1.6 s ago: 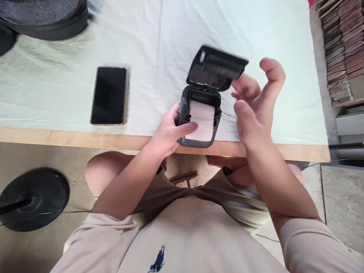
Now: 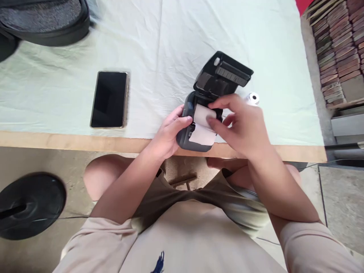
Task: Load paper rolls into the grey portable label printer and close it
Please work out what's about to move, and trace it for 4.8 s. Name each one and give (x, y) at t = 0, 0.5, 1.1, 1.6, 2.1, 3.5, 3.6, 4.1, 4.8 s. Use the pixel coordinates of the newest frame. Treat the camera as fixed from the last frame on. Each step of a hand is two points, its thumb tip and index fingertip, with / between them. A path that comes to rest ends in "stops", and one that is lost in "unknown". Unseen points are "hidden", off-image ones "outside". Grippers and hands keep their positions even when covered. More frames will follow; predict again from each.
grey portable label printer: (200, 116) (197, 115) (199, 112) (199, 115) (196, 115) (198, 121) (199, 121) (195, 122) (197, 113)
white paper roll with wide black core: (205, 118) (253, 98) (226, 109) stops
white paper roll with narrow core: (252, 100) (252, 100) (252, 100) (270, 93) (207, 103) hidden hidden hidden (196, 112)
left hand: (197, 115)/(197, 110) (190, 108)/(192, 111) (190, 107)/(192, 110) (190, 109)/(191, 109) (194, 111)/(193, 110) (196, 119)/(195, 104) (196, 118)/(196, 105) (180, 104)/(184, 114) (180, 105)/(185, 109)
right hand: (211, 120)/(210, 110) (241, 108)/(244, 94) (246, 105)/(259, 84) (268, 94)/(266, 88) (217, 116)/(212, 92) (211, 120)/(214, 96) (203, 128)/(209, 96) (211, 121)/(217, 93) (224, 85)/(228, 88)

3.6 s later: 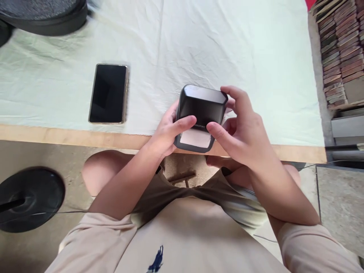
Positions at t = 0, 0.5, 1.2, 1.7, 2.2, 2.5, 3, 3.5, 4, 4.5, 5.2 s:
grey portable label printer: (200, 118) (196, 120) (198, 111) (198, 114) (198, 110) (200, 111) (196, 111) (197, 110) (199, 110) stops
white paper roll with wide black core: (228, 107) (228, 107) (228, 107) (228, 107) (228, 107) (228, 107) (226, 101) (231, 97) (254, 89) (203, 108) (200, 114)
white paper roll with narrow core: hidden hidden (200, 108) (203, 112) (264, 102) (250, 107) stops
left hand: (198, 115)/(198, 102) (181, 101)/(185, 111) (181, 101)/(186, 105) (195, 109)/(195, 103) (190, 102)/(193, 105) (190, 102)/(192, 105) (190, 102)/(193, 105) (190, 101)/(194, 104) (191, 102)/(195, 102) (196, 104)/(195, 102) (197, 125)/(194, 103)
right hand: (204, 125)/(212, 93) (212, 119)/(220, 89) (229, 80)/(233, 85) (209, 117)/(201, 103) (245, 110)/(255, 99) (241, 113)/(264, 88) (219, 110)/(212, 98) (222, 104)/(238, 78) (237, 100)/(243, 69) (219, 114)/(203, 106) (243, 99)/(260, 62)

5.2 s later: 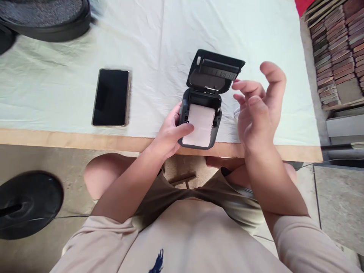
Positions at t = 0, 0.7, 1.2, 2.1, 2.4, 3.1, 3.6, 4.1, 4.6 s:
grey portable label printer: (201, 114) (203, 118) (200, 120) (208, 120) (199, 113) (195, 109) (197, 108) (199, 113) (200, 114)
white paper roll with wide black core: (202, 115) hidden hidden (213, 121) (253, 96) (224, 111) stops
white paper roll with narrow core: (237, 115) (237, 115) (237, 115) (237, 115) (237, 115) (237, 115) (264, 97) (209, 112) (203, 116)
left hand: (199, 126)/(196, 105) (191, 101)/(194, 107) (185, 108)/(182, 114) (204, 116)/(200, 109) (189, 106)/(191, 106) (185, 102)/(188, 104) (188, 102)/(189, 106) (196, 108)/(194, 103) (205, 128)/(195, 107)
right hand: (243, 102)/(258, 67) (205, 122)/(209, 91) (207, 130)/(209, 91) (215, 126)/(208, 107) (240, 105)/(247, 91) (243, 110)/(258, 93) (248, 105)/(269, 85) (215, 113)/(207, 111) (242, 95)/(255, 58)

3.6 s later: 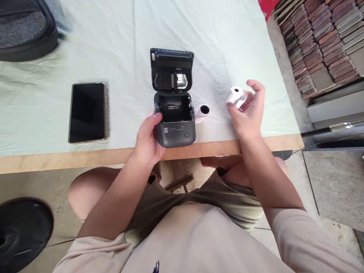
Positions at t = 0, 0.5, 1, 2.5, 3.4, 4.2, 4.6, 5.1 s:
grey portable label printer: (175, 114) (178, 119) (179, 120) (181, 119) (184, 125) (176, 117) (174, 116) (174, 115)
white paper roll with wide black core: (202, 113) (202, 113) (202, 113) (202, 113) (202, 113) (202, 113) (203, 112) (217, 108)
white paper roll with narrow core: (236, 96) (186, 117) (180, 121) (182, 121) (193, 126) (237, 104) stops
left hand: (164, 109)/(167, 113) (173, 115)/(173, 109) (184, 133)/(175, 113) (165, 110)/(171, 119) (177, 122)/(180, 117) (160, 111)/(163, 122) (151, 110)/(160, 115) (152, 110)/(157, 125)
right hand: (227, 105)/(243, 84) (193, 116)/(186, 116) (212, 98)/(217, 63) (201, 113)/(199, 100) (200, 132)/(188, 113) (227, 110)/(239, 88) (198, 119)/(193, 102) (214, 106)/(210, 99)

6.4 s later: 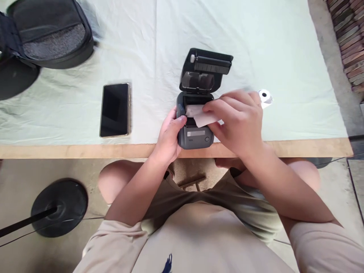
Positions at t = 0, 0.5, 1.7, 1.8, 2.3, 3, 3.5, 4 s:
white paper roll with wide black core: (200, 112) (198, 118) hidden hidden (204, 120) (238, 102) (227, 109) (227, 109)
white paper roll with narrow core: (263, 98) (263, 98) (263, 98) (263, 98) (263, 98) (263, 98) (263, 98) (273, 92)
left hand: (187, 111)/(190, 107) (199, 126)/(191, 111) (178, 111)/(178, 117) (177, 110)/(179, 117) (196, 118)/(195, 110) (182, 109)/(187, 113) (180, 107)/(183, 116) (184, 107)/(187, 113)
right hand: (208, 109)/(202, 114) (212, 116)/(216, 105) (207, 130)/(208, 93) (208, 124)/(213, 94) (212, 119)/(207, 111) (228, 111)/(233, 97) (235, 113)/(240, 90) (254, 97)/(272, 73)

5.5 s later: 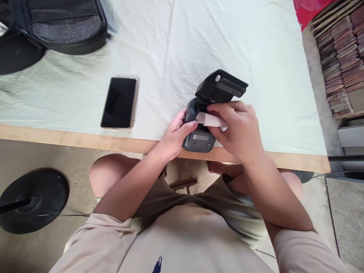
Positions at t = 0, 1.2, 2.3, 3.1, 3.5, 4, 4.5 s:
white paper roll with wide black core: (228, 118) (228, 118) (228, 118) (228, 118) (228, 118) (228, 118) (237, 111)
white paper roll with narrow core: (210, 120) hidden (213, 117) (249, 118) (265, 109) (265, 112) (265, 115)
left hand: (202, 119)/(199, 111) (200, 122)/(199, 110) (194, 110)/(196, 114) (197, 116)/(197, 117) (186, 106)/(191, 112) (185, 107)/(190, 116) (185, 110)/(188, 120)
right hand: (213, 120)/(206, 112) (207, 130)/(213, 104) (227, 113)/(223, 107) (241, 130)/(233, 96) (244, 113)/(250, 104) (229, 124)/(235, 105) (223, 119)/(231, 100)

